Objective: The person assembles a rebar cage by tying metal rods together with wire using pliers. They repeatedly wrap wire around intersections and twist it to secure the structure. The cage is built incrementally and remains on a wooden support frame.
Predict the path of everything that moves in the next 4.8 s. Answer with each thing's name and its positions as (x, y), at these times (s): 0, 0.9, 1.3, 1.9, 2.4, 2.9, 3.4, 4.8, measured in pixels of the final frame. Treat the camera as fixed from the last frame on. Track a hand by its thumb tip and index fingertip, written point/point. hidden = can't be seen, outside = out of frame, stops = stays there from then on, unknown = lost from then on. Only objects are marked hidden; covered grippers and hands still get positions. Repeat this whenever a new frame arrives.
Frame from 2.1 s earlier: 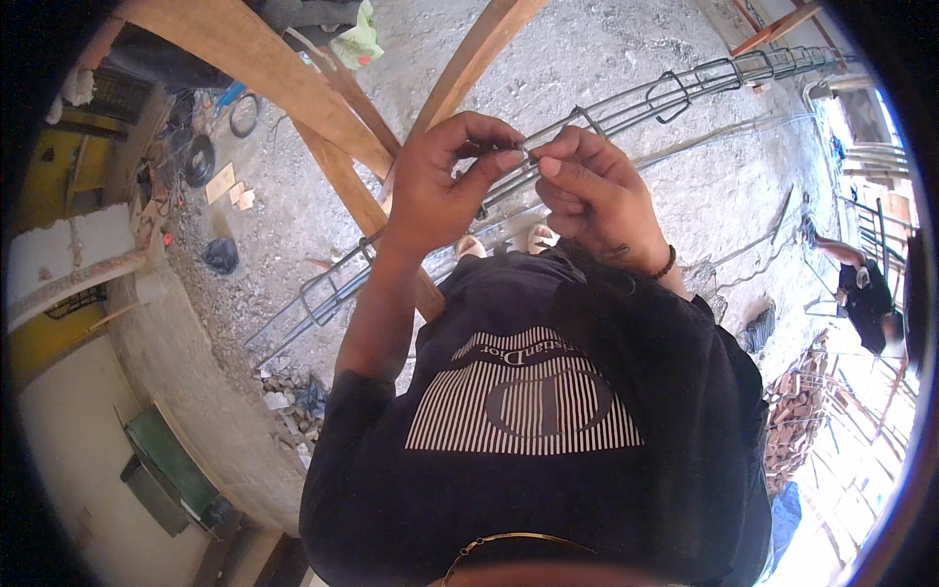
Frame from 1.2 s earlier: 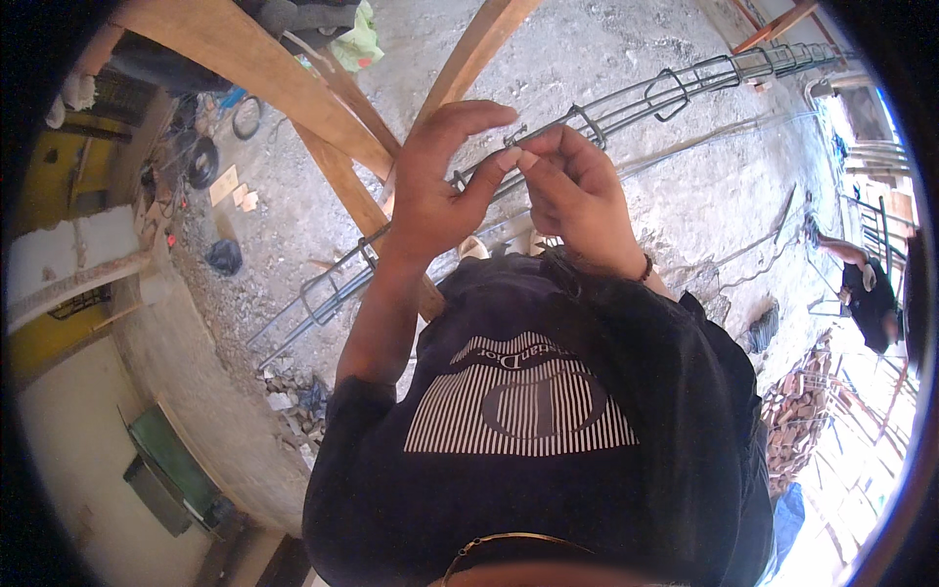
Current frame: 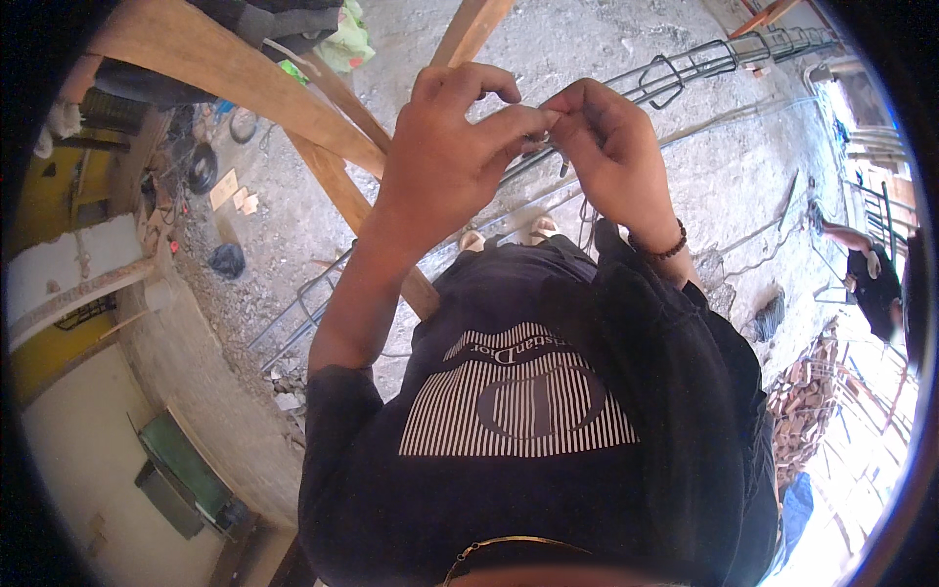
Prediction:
thin metal tie wire: (547, 117) (538, 123) (523, 135) (532, 151) (511, 164) (518, 144) (544, 145) (511, 161)
left hand: (517, 140)/(539, 121) (523, 139)/(523, 134) (499, 140)/(496, 129) (511, 152)/(512, 139) (477, 162)/(495, 150) (473, 126)/(475, 110) (514, 167)/(521, 162) (493, 165)/(494, 151)
right hand: (550, 119)/(550, 115) (547, 128)/(553, 121) (547, 140)/(540, 143) (547, 158)/(541, 158) (524, 175)/(513, 186) (523, 146)/(524, 145) (535, 150)/(532, 148) (526, 161)/(519, 164)

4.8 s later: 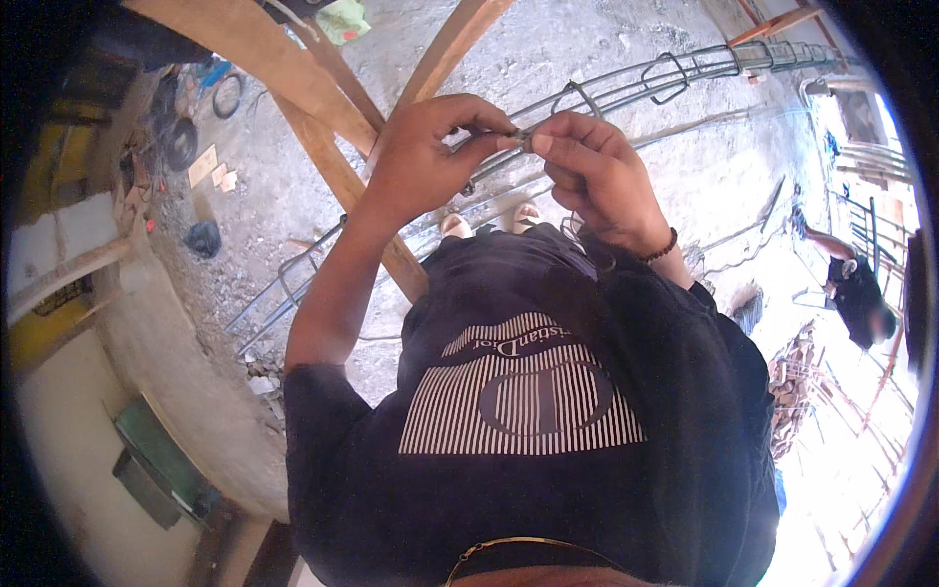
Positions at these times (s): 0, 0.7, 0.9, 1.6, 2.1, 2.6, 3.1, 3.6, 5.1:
thin metal tie wire: (525, 139) (511, 143) (519, 138) (551, 123) (524, 122) (511, 170) (510, 159) (488, 177) (485, 154)
left hand: (505, 142)/(508, 128) (498, 119)/(504, 112) (488, 107)/(482, 94) (475, 92)/(474, 69) (518, 125)/(512, 112) (505, 170)/(506, 160) (481, 180)/(479, 173) (477, 173)/(471, 172) (446, 141)/(434, 144)
right hand: (543, 141)/(533, 144) (522, 148)/(512, 157) (526, 141)/(526, 146) (561, 122)/(552, 128) (533, 123)/(527, 133) (523, 168)/(516, 186) (537, 154)/(531, 153) (492, 189)/(489, 174) (516, 165)/(522, 166)

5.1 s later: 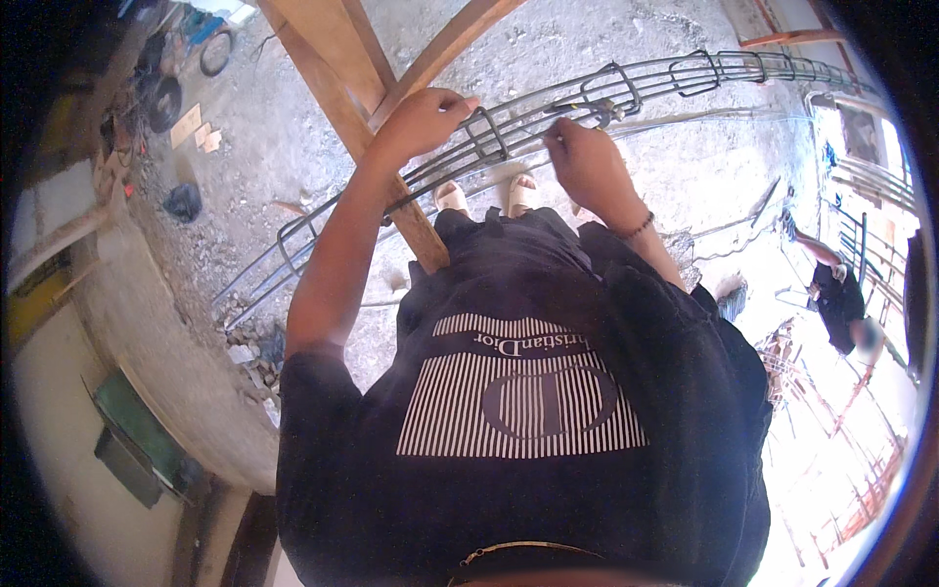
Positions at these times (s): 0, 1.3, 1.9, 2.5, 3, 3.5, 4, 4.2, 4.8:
thin metal tie wire: (516, 123) (502, 121) (493, 122) (489, 123) (474, 110) (464, 107) (504, 102) (507, 88) (522, 82)
left hand: (476, 105)/(458, 107) (493, 91)/(485, 90) (486, 86)/(477, 91) (483, 86)/(473, 88) (462, 87)/(457, 94) (461, 85)/(455, 92) (492, 95)/(485, 91) (497, 82)/(488, 79) (513, 77)/(508, 75)
right hand: (551, 139)/(555, 140) (502, 118)/(523, 48) (497, 117)/(522, 59) (489, 114)/(540, 108) (488, 125)/(503, 117) (484, 142)/(481, 133) (516, 123)/(507, 111) (522, 108)/(511, 91) (532, 96)/(535, 97)

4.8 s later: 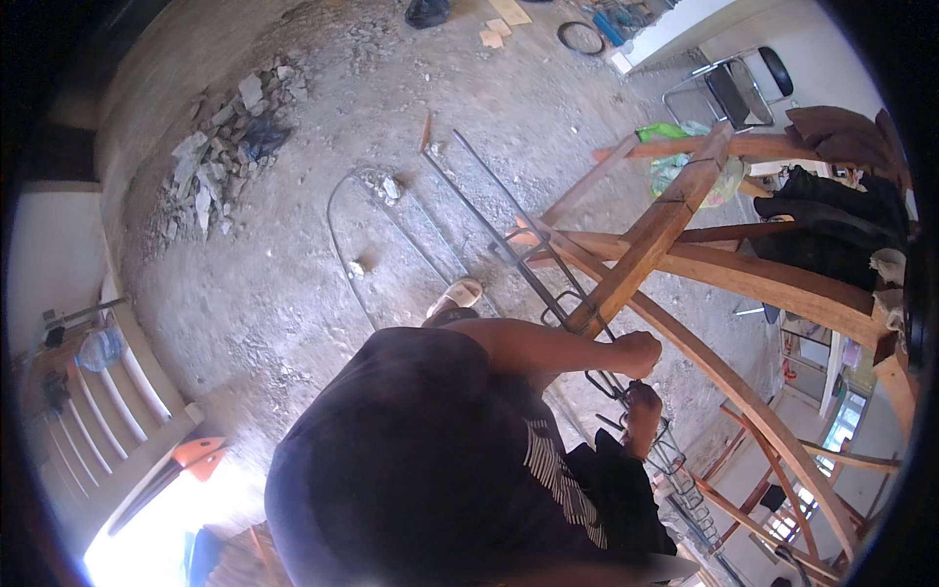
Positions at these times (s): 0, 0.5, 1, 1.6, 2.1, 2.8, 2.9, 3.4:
thin metal tie wire: (640, 379) (629, 381) (627, 364) (624, 368) (624, 359) stops
left hand: (642, 372)/(641, 367) (634, 368)/(633, 362) (640, 352)/(632, 348) (609, 362)/(616, 368) (618, 371)/(626, 352) (616, 357)/(626, 345) stops
right hand: (635, 389)/(631, 388) (631, 380)/(626, 387) (623, 377)/(621, 376) (626, 372)/(624, 372) stops

